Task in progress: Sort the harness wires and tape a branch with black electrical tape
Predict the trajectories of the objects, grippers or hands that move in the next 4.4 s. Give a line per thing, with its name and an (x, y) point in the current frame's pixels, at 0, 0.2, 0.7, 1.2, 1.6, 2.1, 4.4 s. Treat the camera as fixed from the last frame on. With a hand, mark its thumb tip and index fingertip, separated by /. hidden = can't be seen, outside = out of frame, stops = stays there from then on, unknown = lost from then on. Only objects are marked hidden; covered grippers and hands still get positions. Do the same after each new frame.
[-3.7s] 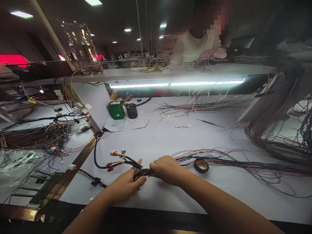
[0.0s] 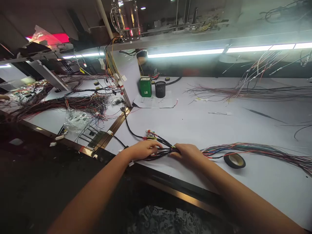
multicolored wire harness with connectors: (205, 152) (204, 152) (206, 150) (198, 146) (198, 147) (195, 147) (183, 150)
left hand: (157, 150)/(163, 149) (163, 155)/(166, 153) (166, 152)/(166, 153) (169, 149)/(167, 151) (170, 148)/(168, 151) (169, 153)/(165, 150) (220, 152)/(215, 150)
right hand: (171, 154)/(176, 154) (170, 153)/(176, 153) (170, 154)/(175, 153) outside (302, 59)/(301, 40) (219, 117)/(215, 109) (269, 156)/(262, 154)

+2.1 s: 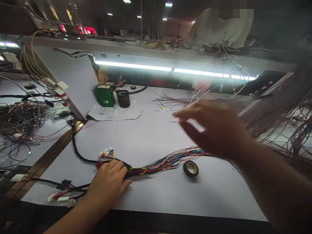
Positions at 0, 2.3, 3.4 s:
multicolored wire harness with connectors: (158, 165) (149, 168) (159, 163)
left hand: (130, 181)/(126, 177) (180, 166)/(176, 163) (130, 172)/(130, 170)
right hand: (173, 135)/(169, 127) (214, 159)/(210, 157) (192, 157)/(191, 161)

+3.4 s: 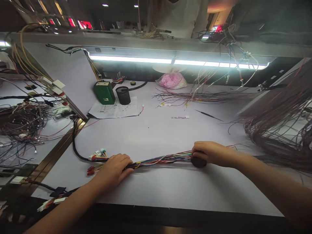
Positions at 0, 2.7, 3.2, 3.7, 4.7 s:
multicolored wire harness with connectors: (161, 160) (155, 157) (155, 156) (154, 157) (155, 164)
left hand: (132, 169)/(132, 167) (122, 161)/(125, 161) (119, 163)/(117, 162) (124, 164)/(121, 162) (104, 164)/(110, 162)
right hand: (194, 153)/(194, 156) (200, 156)/(189, 150) unknown

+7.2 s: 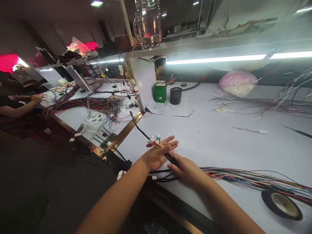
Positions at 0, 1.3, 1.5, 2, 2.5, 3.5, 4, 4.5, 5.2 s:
multicolored wire harness with connectors: (206, 172) (220, 165) (212, 166) (217, 169) (217, 169) (200, 168) (210, 172) (221, 172) (218, 176)
roll of black electrical tape: (282, 204) (255, 192) (233, 183) (204, 177) (202, 179) (191, 157) (179, 157) (179, 154) (184, 159)
left hand: (169, 145)/(172, 141) (177, 151)/(171, 159) (176, 154)/(163, 160) (198, 183)/(193, 180) (193, 190)/(192, 184) (170, 160)/(174, 156) (172, 160)/(172, 158) (173, 160)/(173, 157) (174, 150)/(179, 156)
right hand: (170, 164)/(170, 163) (262, 205)/(262, 195) (242, 198)/(250, 192) (209, 195)/(210, 201) (206, 191)/(207, 187) (191, 155)/(190, 160) (181, 159)/(178, 158) (181, 160)/(182, 161) (179, 161)/(181, 161)

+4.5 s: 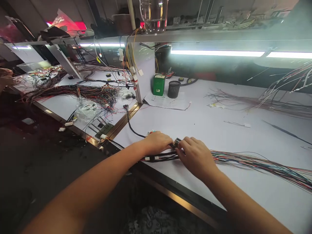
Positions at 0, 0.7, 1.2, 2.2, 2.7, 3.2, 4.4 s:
multicolored wire harness with connectors: (214, 157) (212, 160) (208, 157) (208, 161) (215, 163) (226, 159) (225, 159)
roll of black electrical tape: (177, 143) (181, 148) (179, 145) (170, 152) (182, 151) hidden (181, 147)
left hand: (172, 148)/(172, 146) (175, 138)/(178, 144) (166, 148)/(166, 145) (179, 144)/(176, 148) (175, 146)/(171, 148) (183, 160)/(180, 156) (176, 149)/(176, 149)
right hand: (180, 148)/(181, 149) (178, 148)/(179, 149) (177, 147)/(177, 145) (177, 154)/(175, 145) (187, 150)/(183, 141) (175, 156)/(170, 150) (187, 147)/(186, 143)

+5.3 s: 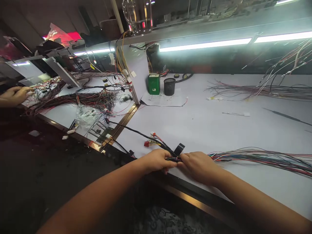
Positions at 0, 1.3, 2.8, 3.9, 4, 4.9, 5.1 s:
multicolored wire harness with connectors: (214, 157) (208, 165) (210, 174) (213, 169) (213, 171) (216, 163) (218, 164)
roll of black electrical tape: (179, 150) hidden hidden (183, 172) (182, 172) (179, 168) (180, 172)
left hand: (178, 165)/(175, 165) (180, 165)/(177, 156) (179, 172)/(182, 166) (182, 164)/(187, 155) unknown
right hand: (178, 164)/(185, 165) (178, 155)/(185, 169) (185, 171)/(184, 169) (185, 155)/(181, 152) (183, 154)/(180, 154) (178, 147)/(175, 151) (180, 145)/(177, 150)

